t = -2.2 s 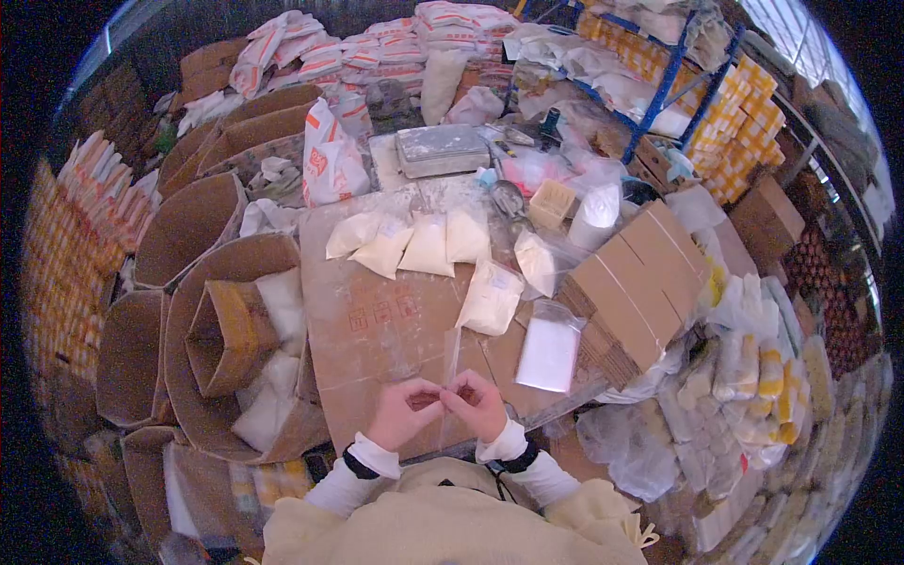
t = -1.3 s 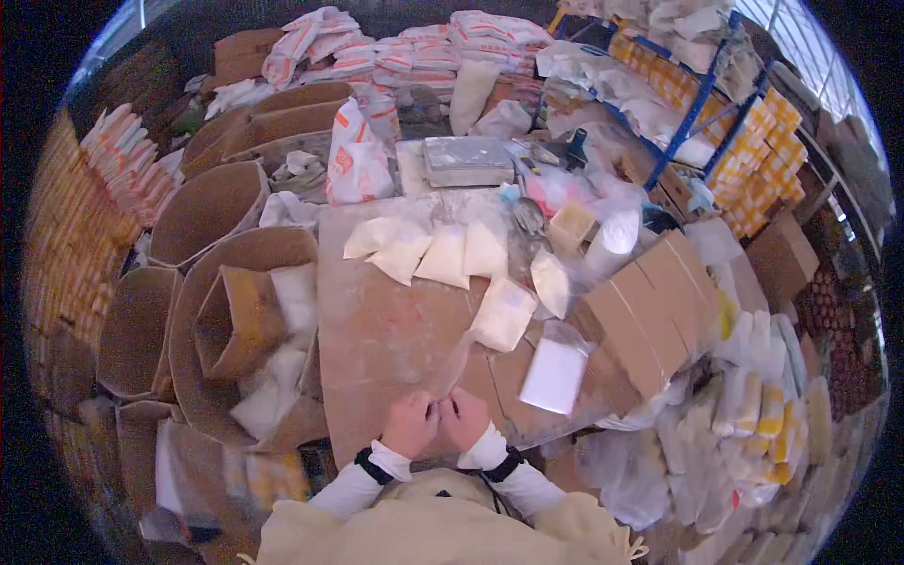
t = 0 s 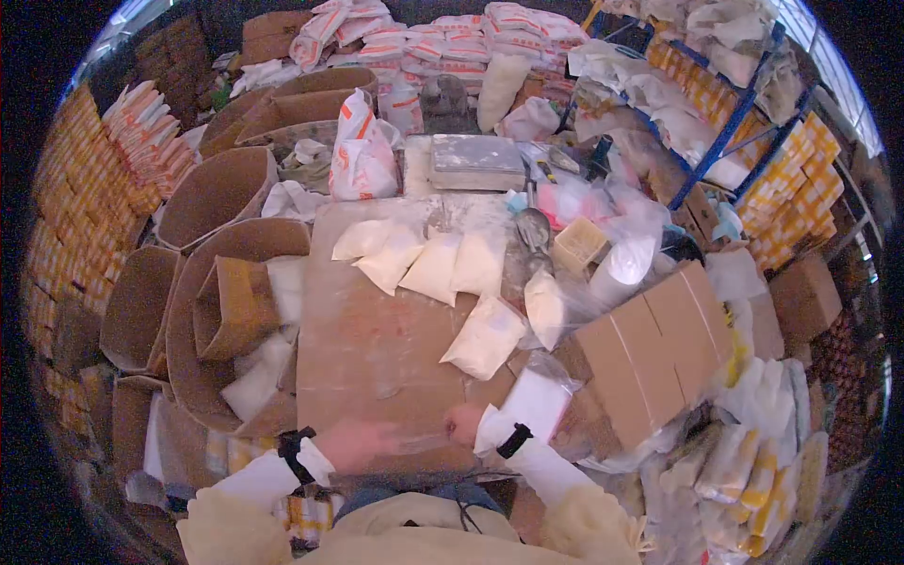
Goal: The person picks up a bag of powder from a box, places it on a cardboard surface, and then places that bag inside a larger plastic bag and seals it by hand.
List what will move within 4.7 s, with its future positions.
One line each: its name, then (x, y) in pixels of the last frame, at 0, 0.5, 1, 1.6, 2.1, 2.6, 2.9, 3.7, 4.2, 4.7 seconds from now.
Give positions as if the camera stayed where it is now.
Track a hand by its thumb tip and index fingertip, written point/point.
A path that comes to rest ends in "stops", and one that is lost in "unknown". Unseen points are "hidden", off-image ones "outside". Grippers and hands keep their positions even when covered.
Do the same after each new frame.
labelled bag of cream powder: (484, 336) (483, 336) (447, 299) (305, 268) (183, 263) (161, 236) (161, 233) (152, 249) (287, 365) (291, 408)
large clear plastic zip bag: (417, 441) (374, 409) (370, 390) (355, 424) (278, 451) (240, 424) (251, 422) (204, 405) (307, 454) (295, 440)
left hand: (370, 449)/(397, 440) (349, 412)/(365, 391) (353, 379)/(364, 363) (308, 423)/(326, 363) (216, 385)/(221, 308) (184, 341)/(192, 278) (196, 342)/(200, 278) (184, 363)/(176, 291) (272, 438)/(282, 396) (267, 452)/(279, 420)
right hand: (451, 437)/(448, 432) (485, 337)/(495, 346) (460, 299)/(473, 301) (331, 320)/(303, 290) (175, 336)/(169, 298) (258, 364)/(220, 325) (265, 333)/(244, 303) (260, 373)/(242, 370) (371, 402)/(351, 395) (374, 430)/(335, 416)

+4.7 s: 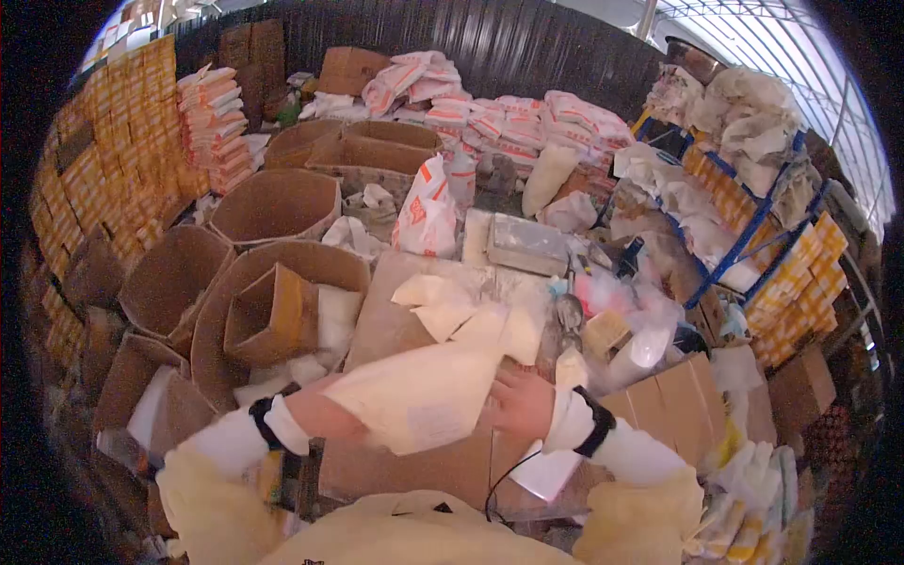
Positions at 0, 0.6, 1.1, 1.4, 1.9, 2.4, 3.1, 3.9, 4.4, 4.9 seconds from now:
labelled bag of cream powder: (417, 395) (426, 395) (430, 416) (438, 420) (439, 444) (434, 466) (455, 459) (442, 446) stops
large clear plastic zip bag: (418, 421) (422, 432) (424, 424) (433, 432) (439, 453) (433, 470) (453, 462) (439, 450) stops
left hand: (383, 429)/(402, 404) (404, 435)/(409, 430) (382, 428)/(391, 420) (400, 454)/(405, 450) (412, 454)/(418, 444) (419, 453)/(418, 453) (440, 439)/(432, 439) (411, 437)/(407, 437) (417, 440)/(414, 438) (402, 446)/(406, 443)
right hand: (489, 419)/(467, 402) (464, 394)/(450, 393) (450, 420)/(436, 407) (458, 397)/(451, 392) (459, 442)/(456, 433) (451, 471)/(449, 474) (464, 470)/(468, 466) (443, 467)/(438, 451) (425, 478)/(418, 455) (478, 465)/(471, 454)

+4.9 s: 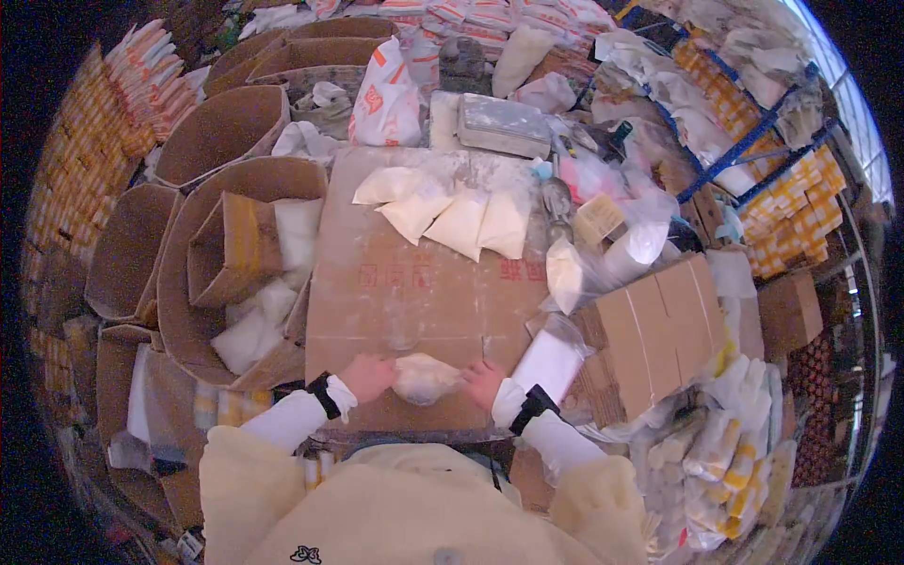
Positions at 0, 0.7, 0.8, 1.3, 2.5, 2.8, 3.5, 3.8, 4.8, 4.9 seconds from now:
left hand: (383, 381)/(387, 376) (404, 366)/(402, 360) (401, 362)/(400, 358) (391, 361)/(386, 353) (384, 379)/(380, 372) (391, 390)/(397, 379) (386, 384)/(386, 381) (385, 381)/(387, 377) (395, 374)/(398, 372) (396, 375)/(399, 373)
right hand: (472, 391)/(463, 379) (453, 366)/(454, 352) (457, 367)/(454, 354) (457, 366)/(463, 362) (470, 355)/(474, 353) (468, 370)/(458, 360) (480, 376)/(479, 373) stops

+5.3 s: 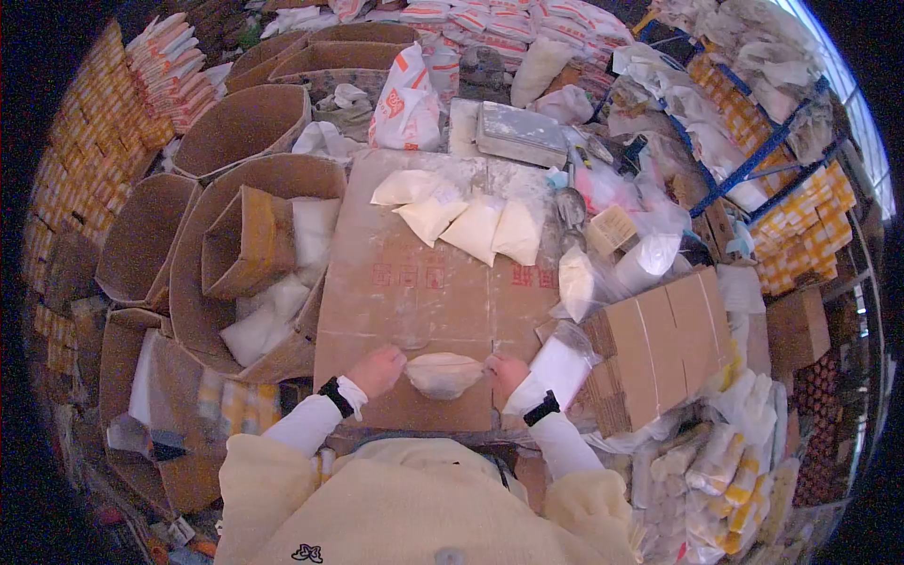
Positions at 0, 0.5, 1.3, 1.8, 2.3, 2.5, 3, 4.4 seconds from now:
labelled bag of cream powder: (444, 374) (447, 375) (449, 375) (452, 375) (456, 376) (458, 376) (463, 378) (469, 373)
large clear plastic zip bag: (445, 373) (448, 374) (450, 374) (455, 374) (459, 374) (460, 375) (466, 375) (473, 370)
left hand: (397, 372)/(398, 366) (407, 372)/(409, 369) (418, 377)/(422, 371) (428, 378)/(432, 371) (440, 377)/(439, 374) (440, 378)/(443, 373) (454, 376)/(454, 370) (464, 377)/(466, 367)

